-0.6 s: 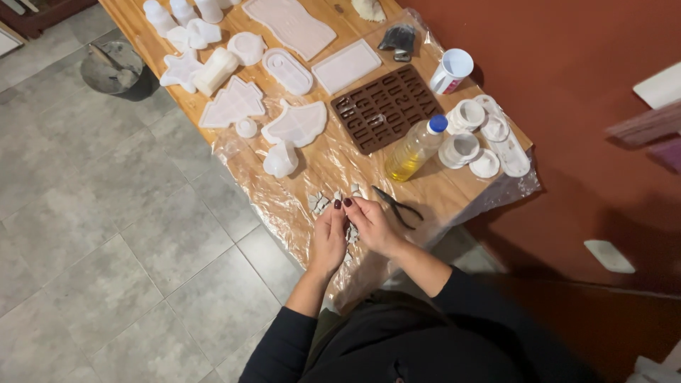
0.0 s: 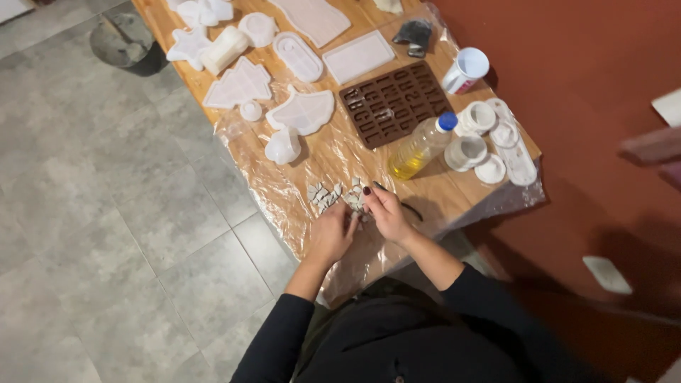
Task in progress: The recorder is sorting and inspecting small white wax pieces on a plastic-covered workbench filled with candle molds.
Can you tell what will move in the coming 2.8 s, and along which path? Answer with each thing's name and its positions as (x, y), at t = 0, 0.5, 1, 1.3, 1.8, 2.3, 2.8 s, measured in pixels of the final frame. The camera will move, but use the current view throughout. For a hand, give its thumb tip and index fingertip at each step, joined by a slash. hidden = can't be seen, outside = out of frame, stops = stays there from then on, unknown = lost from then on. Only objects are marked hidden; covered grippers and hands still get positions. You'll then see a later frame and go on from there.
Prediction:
small white wax piece: hidden (356, 207) (365, 218) (360, 224) hidden hidden hidden
left hand: (354, 213)/(346, 214) (355, 212)/(358, 218) (365, 226)/(370, 240) (354, 230)/(363, 245) (348, 243)/(352, 226) (324, 225)/(323, 218) (309, 197)/(308, 196)
right hand: (367, 192)/(366, 209) (359, 205)/(358, 208) (369, 219)/(367, 231) (364, 222)/(366, 231) (344, 192)/(345, 186) (343, 195)/(339, 186) (350, 193)/(346, 187)

